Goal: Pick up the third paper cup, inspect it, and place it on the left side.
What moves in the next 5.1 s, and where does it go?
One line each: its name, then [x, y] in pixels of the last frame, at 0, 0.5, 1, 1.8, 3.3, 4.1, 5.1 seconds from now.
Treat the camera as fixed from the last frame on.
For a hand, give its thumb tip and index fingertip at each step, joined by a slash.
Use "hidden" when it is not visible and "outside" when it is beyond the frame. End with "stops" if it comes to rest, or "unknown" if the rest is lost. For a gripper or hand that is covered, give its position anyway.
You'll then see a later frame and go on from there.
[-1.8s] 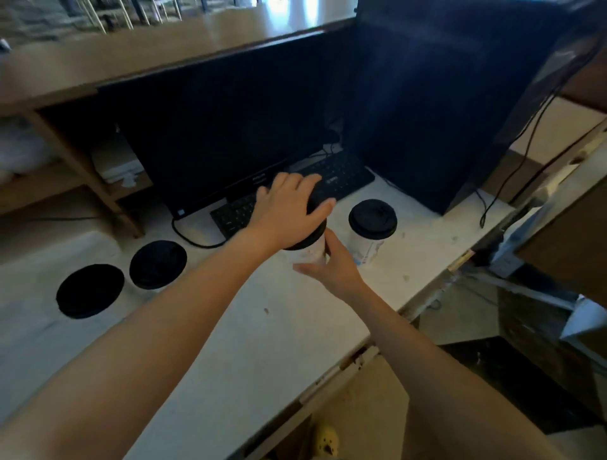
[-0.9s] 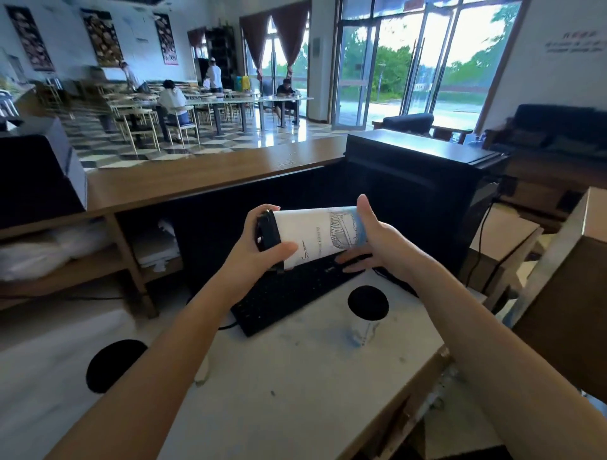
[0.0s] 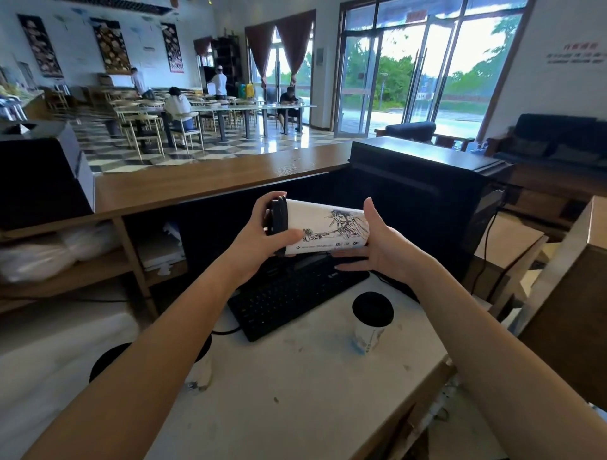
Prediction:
white paper cup with black lid: [318, 227] [316, 225] [321, 226] [318, 148] [317, 148] [270, 196] [137, 441]
left hand: [305, 233]/[291, 194] [289, 205]/[280, 187] [312, 242]/[296, 199] [334, 189]/[307, 175] [316, 139]/[312, 141] [280, 198]/[266, 176] outside/[108, 429]
right hand: [361, 202]/[333, 226] [339, 218]/[338, 204] [351, 222]/[332, 217] [309, 119]/[317, 114] [328, 182]/[330, 174] [268, 209]/[276, 175] outside/[139, 411]

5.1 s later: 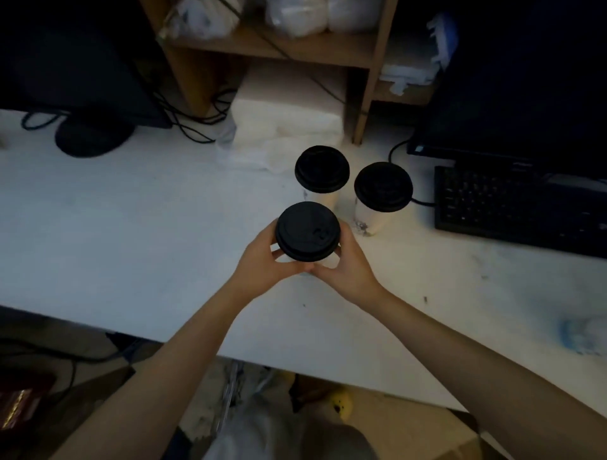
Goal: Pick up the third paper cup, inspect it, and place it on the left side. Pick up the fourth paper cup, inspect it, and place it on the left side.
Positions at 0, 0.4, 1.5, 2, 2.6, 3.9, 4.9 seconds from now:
white paper cup with black lid: [308, 237] [305, 239] [325, 239] stops
white paper cup with black lid: [588, 336] [588, 336] [588, 336] [588, 336] [596, 323] [582, 324] [574, 327]
left hand: [312, 263]/[297, 214] [308, 264]/[293, 216] [520, 334]/[503, 307] [573, 350]/[556, 319] outside outside outside
right hand: [301, 265]/[320, 218] [298, 263]/[319, 218] [561, 376]/[562, 359] outside outside outside outside

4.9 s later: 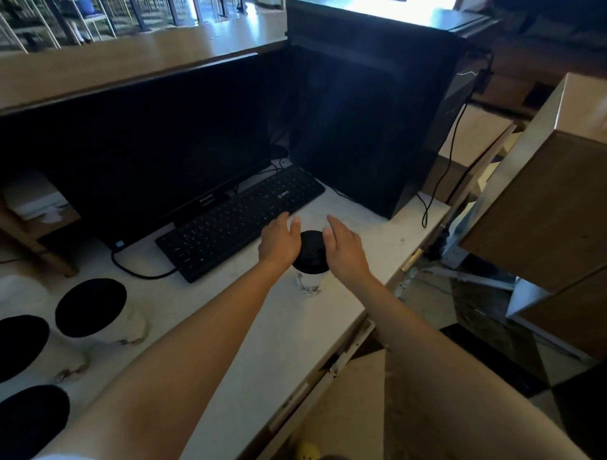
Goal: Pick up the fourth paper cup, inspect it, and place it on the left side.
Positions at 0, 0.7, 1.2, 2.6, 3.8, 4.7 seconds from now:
white paper cup with black lid: [311, 262] [314, 259] [313, 263] [315, 275] [305, 271] [303, 260]
left hand: [296, 217]/[286, 213] [300, 231]/[305, 234] [313, 229]/[299, 218] [333, 235]/[331, 226] [328, 235]/[310, 224] [322, 228]/[314, 219]
right hand: [327, 228]/[330, 215] [315, 233]/[302, 226] [324, 235]/[322, 226] [305, 295]/[312, 260] [289, 294]/[307, 264] [289, 282]/[306, 249]

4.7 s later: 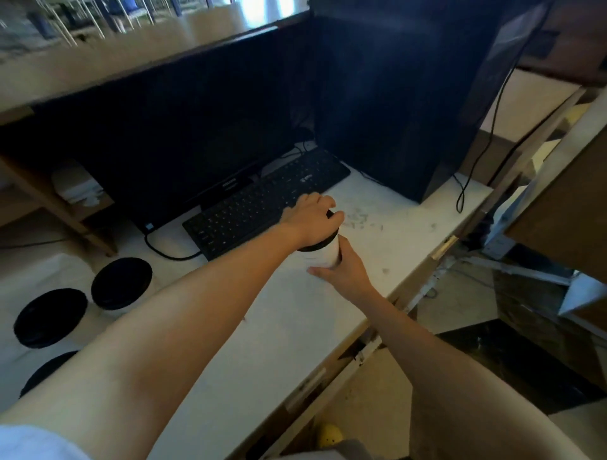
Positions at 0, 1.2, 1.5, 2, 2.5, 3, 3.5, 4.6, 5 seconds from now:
white paper cup with black lid: [321, 244] [262, 97] [264, 97] [262, 107] [270, 111] [275, 110] [270, 112] [274, 6] [284, 40]
left hand: [341, 211]/[333, 202] [225, 79]/[216, 71] [227, 112]/[202, 41] [160, 49]/[240, 98] [241, 108]/[219, 66] [230, 108]/[193, 34] [231, 109]/[226, 83] [287, 72]/[260, 41] [299, 101]/[276, 82]
right hand: [306, 266]/[325, 233] [300, 44]/[325, 24] [311, 6]/[294, 95] [296, 70]/[306, 69] [322, 49]/[299, 93] [305, 76]/[304, 88] [298, 108]/[302, 70] outside [247, 6]/outside

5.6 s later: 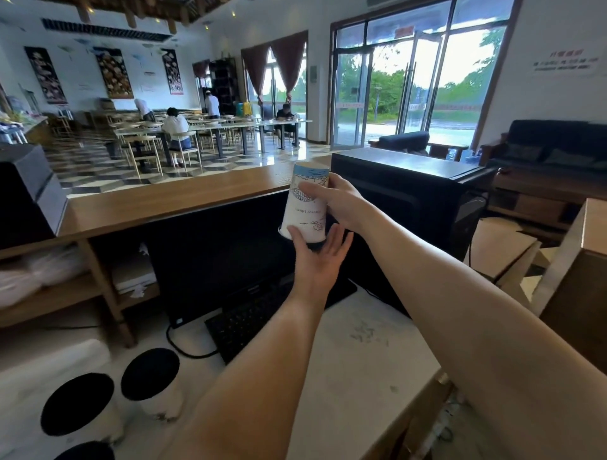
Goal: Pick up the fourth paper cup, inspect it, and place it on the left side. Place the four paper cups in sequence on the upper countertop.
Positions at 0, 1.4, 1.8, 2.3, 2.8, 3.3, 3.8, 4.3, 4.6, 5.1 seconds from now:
white paper cup with black lid: [306, 203] [299, 178] [231, 184] [100, 243] [68, 304] [38, 284] [65, 200] [96, 184] stops
white paper cup with black lid: [156, 384] [156, 384] [156, 384] [156, 384] [156, 382] [149, 337] [139, 186] [166, 175] stops
left hand: [297, 221]/[330, 229] [308, 170]/[289, 155] [247, 181]/[229, 164] [112, 239]/[89, 218] [74, 302]/[61, 281] [38, 280]/[31, 258] [73, 191]/[56, 179] [112, 169]/[82, 168] [118, 172]/[79, 169] [115, 196]/[115, 194]
right hand: [296, 186]/[305, 179] [302, 193]/[298, 174] [231, 202]/[235, 183] [169, 305]/[162, 264] [156, 416]/[164, 363] [140, 354]/[157, 315] [119, 190]/[144, 177] [154, 179]/[173, 167] [156, 179]/[175, 170] [170, 183]/[203, 174]

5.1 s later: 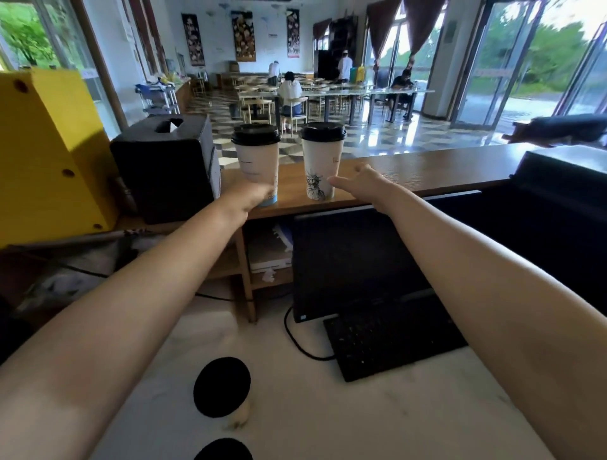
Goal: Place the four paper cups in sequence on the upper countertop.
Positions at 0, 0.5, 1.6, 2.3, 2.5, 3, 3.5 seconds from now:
white paper cup with black lid: [225, 451] [225, 451] outside [365, 396] [414, 342] [475, 179] [427, 146]
white paper cup with black lid: [225, 393] [225, 393] [221, 390] [302, 346] [349, 314] [417, 182] [377, 156]
left hand: [275, 183]/[273, 180] [187, 329]/[210, 294] [233, 419]/[223, 367] [311, 370]/[305, 316] [361, 337]/[348, 293] [436, 191]/[404, 174] [396, 158]/[367, 149]
right hand: [331, 175]/[361, 164] [321, 345]/[341, 293] outside [338, 430]/[375, 385] [393, 376]/[423, 334] [466, 196]/[478, 176] [417, 155]/[433, 145]

